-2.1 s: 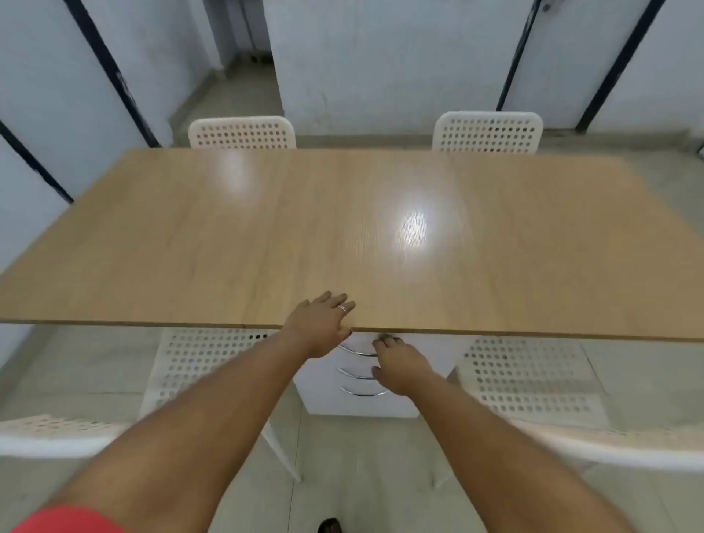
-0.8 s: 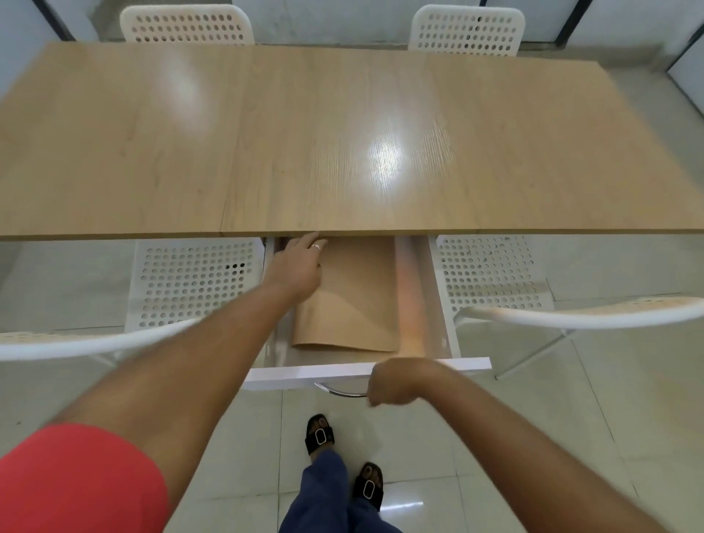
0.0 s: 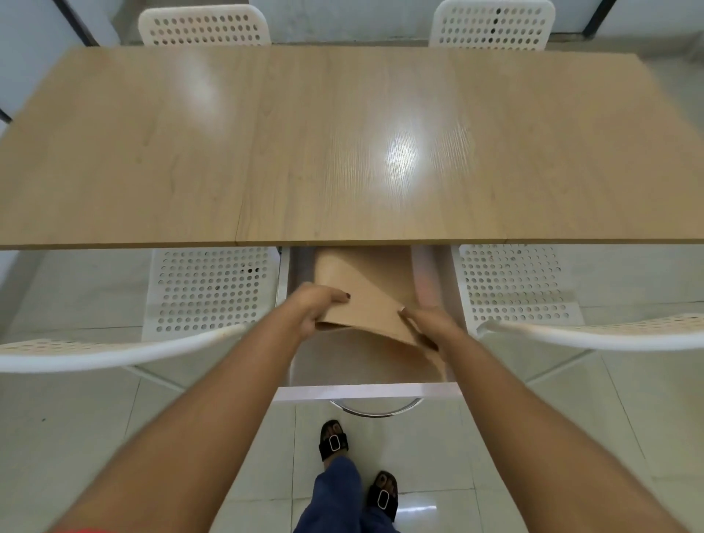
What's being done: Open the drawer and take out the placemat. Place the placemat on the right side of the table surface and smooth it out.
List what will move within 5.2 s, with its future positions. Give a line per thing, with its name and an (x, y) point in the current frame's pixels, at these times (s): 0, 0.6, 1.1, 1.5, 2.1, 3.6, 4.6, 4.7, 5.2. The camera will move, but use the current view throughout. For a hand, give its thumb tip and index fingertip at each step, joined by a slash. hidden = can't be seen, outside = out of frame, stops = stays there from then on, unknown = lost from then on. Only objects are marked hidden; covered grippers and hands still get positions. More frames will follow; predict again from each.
tan placemat: (368, 291) (424, 289) (431, 139) (403, 132) (403, 91) (386, 143) (528, 71) (570, 92) (645, 159)
left hand: (351, 300)/(337, 295) (389, 314)/(386, 312) (422, 198)/(366, 151) (407, 178)/(348, 136) (404, 162)/(378, 132) (316, 194)/(308, 195) (469, 93)/(422, 75) (493, 102)/(466, 59) (543, 181)/(523, 178)
right hand: (395, 305)/(409, 318) (508, 306)/(508, 297) (491, 165)/(495, 144) (448, 156)/(453, 145) (467, 92)/(454, 71) (443, 192)/(464, 184) (508, 170)/(529, 143) (533, 181)/(554, 159) (678, 197)/(676, 217)

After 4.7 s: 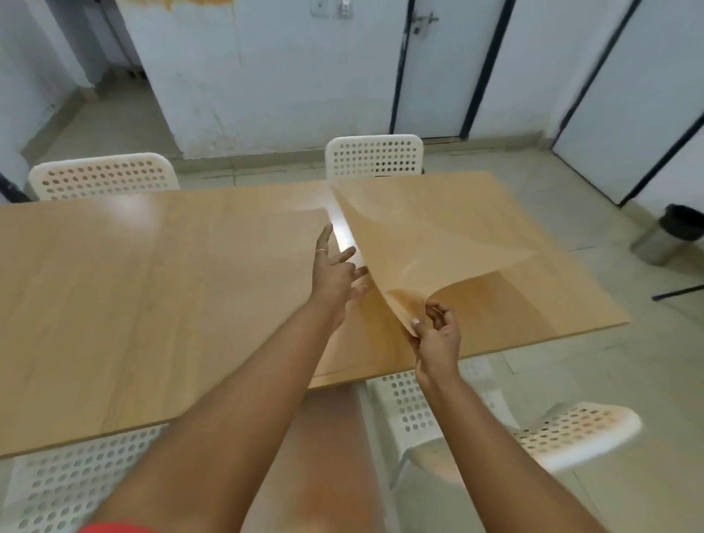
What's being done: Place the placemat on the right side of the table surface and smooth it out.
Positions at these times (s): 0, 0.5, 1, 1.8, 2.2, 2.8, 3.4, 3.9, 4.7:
tan placemat: (418, 253) (487, 283) (497, 286) stops
left hand: (357, 266)/(330, 229) (429, 305)/(414, 301) (468, 309)/(441, 286) (486, 274)/(462, 256) (481, 262)/(462, 244) (482, 262)/(462, 244) (419, 259)/(386, 252) (473, 309)/(431, 289) (470, 311)/(430, 290)
right hand: (412, 321)/(423, 303) (539, 306)/(545, 320) (572, 315)/(607, 296) (508, 280)/(506, 263) (481, 253)/(478, 238) (503, 247)/(511, 233) (480, 259)/(484, 243) (477, 271)/(475, 255) (531, 302)/(535, 281)

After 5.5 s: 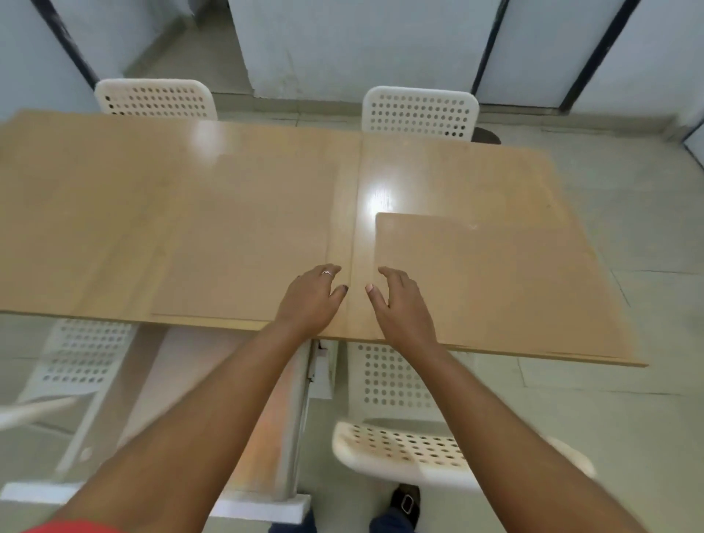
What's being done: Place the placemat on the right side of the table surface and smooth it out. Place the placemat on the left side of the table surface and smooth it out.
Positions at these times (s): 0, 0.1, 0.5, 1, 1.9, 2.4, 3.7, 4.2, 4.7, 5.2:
tan placemat: (255, 236) (255, 236) (257, 237) (257, 234) (189, 178) (13, 211) outside outside stops
left hand: (342, 283)/(337, 265) (293, 278)/(290, 263) (189, 288)/(168, 276) (165, 255)/(168, 251) (105, 218)/(106, 208) outside outside outside outside outside
right hand: (370, 283)/(378, 266) (327, 276)/(337, 266) (265, 293)/(309, 270) (266, 293)/(308, 271) (169, 217)/(176, 260) (91, 264)/(102, 229) outside/(19, 206) outside/(22, 225) outside/(9, 188) (67, 200)/(106, 187)

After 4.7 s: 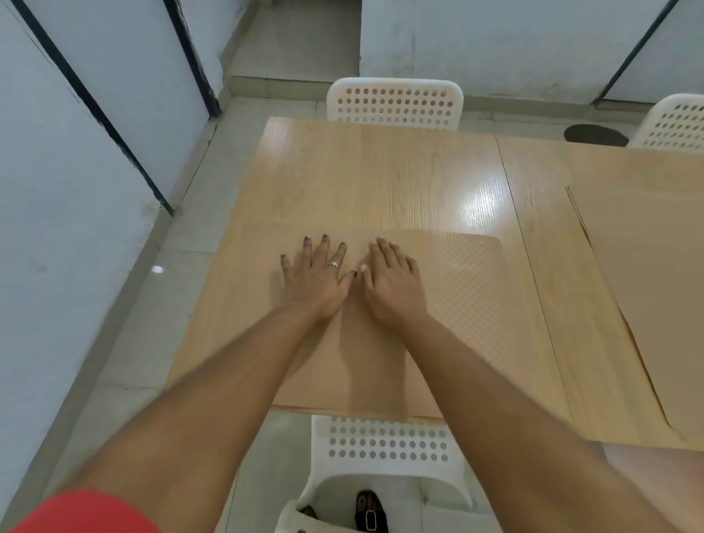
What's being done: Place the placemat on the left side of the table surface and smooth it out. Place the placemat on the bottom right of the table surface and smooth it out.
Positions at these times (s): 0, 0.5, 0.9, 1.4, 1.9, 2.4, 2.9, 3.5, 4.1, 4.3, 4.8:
tan placemat: (660, 302) (660, 302) (660, 302) (660, 302) (660, 302) (660, 302) (660, 302) (663, 296) (664, 254) (633, 196) (381, 160)
left hand: (353, 268)/(341, 240) (363, 284)/(339, 243) (335, 256)/(332, 235) (286, 324)/(252, 294) (340, 348)/(307, 297) (379, 370)/(347, 314) (525, 378)/(519, 339) (645, 354)/(669, 358) outside (681, 275)/outside (160, 234)/(150, 149)
right hand: (365, 263)/(375, 238) (449, 256)/(482, 235) (374, 264)/(392, 240) (370, 266)/(390, 242) (386, 311)/(397, 288) (461, 356)/(480, 327) (624, 387)/(627, 371) (703, 381)/outside outside outside (304, 343)/(347, 295)

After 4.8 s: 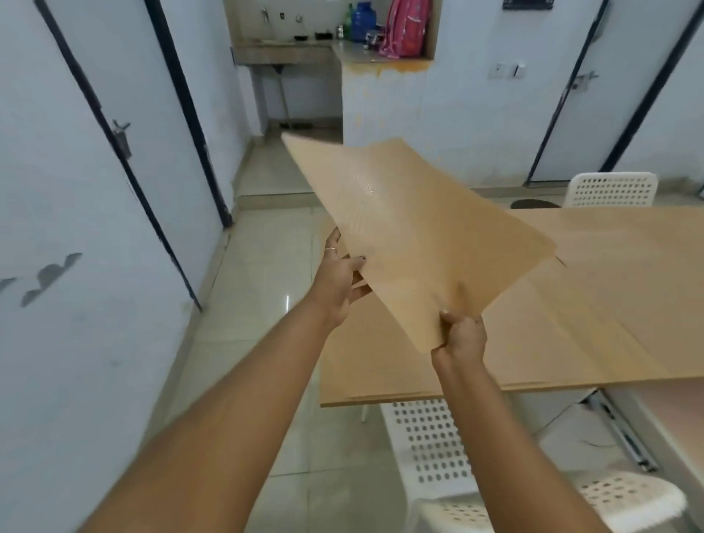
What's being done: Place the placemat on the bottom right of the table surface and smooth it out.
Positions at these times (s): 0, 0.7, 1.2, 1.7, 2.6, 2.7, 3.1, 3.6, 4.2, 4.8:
tan placemat: (418, 231) (337, 201) (350, 179) (415, 177) (422, 224) (415, 230) (396, 254) (402, 278) (403, 284) (395, 291)
left hand: (363, 264)/(347, 226) (272, 209)/(266, 189) (291, 170)/(297, 156) (367, 152)/(379, 141) (436, 179)/(455, 185) (440, 183)/(459, 190) (449, 205)/(467, 207) (422, 229)/(449, 240) (422, 231)/(449, 241) (408, 233)/(426, 246)
right hand: (436, 319)/(453, 289) (341, 240)/(354, 222) (327, 199)/(340, 187) (384, 185)/(400, 182) (375, 200)/(376, 197) (368, 196)/(368, 212) (339, 219)/(339, 214) (347, 234)/(332, 240) (377, 225)/(371, 244) (408, 239)/(408, 255)

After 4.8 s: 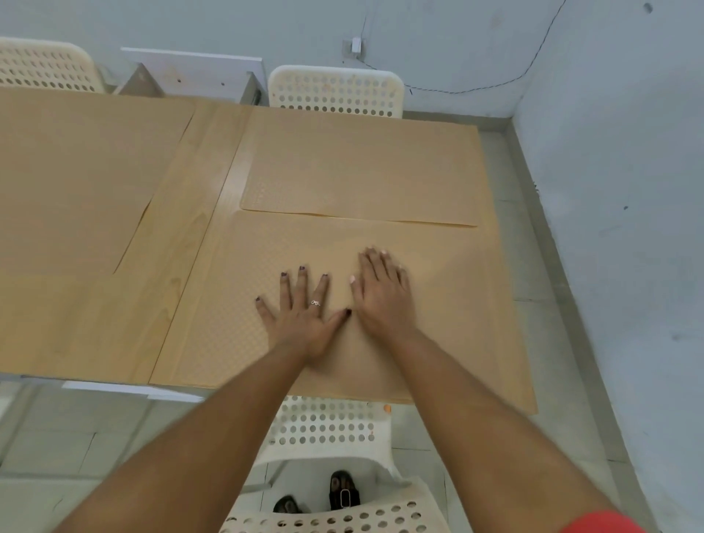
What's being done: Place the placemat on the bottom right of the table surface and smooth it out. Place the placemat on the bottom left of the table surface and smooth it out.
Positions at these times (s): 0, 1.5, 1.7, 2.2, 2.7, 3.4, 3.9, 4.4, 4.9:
tan placemat: (77, 181) (77, 181) (77, 181) (77, 181) (77, 181) (54, 177) (64, 177) outside outside
left hand: (346, 304)/(324, 269) (270, 264)/(237, 240) (278, 271)/(246, 244) (222, 291)/(197, 260) outside outside outside outside outside
right hand: (355, 278)/(363, 254) (356, 271)/(371, 243) (357, 271)/(373, 243) (262, 275)/(274, 248) outside outside/(21, 228) outside/(26, 209) outside outside

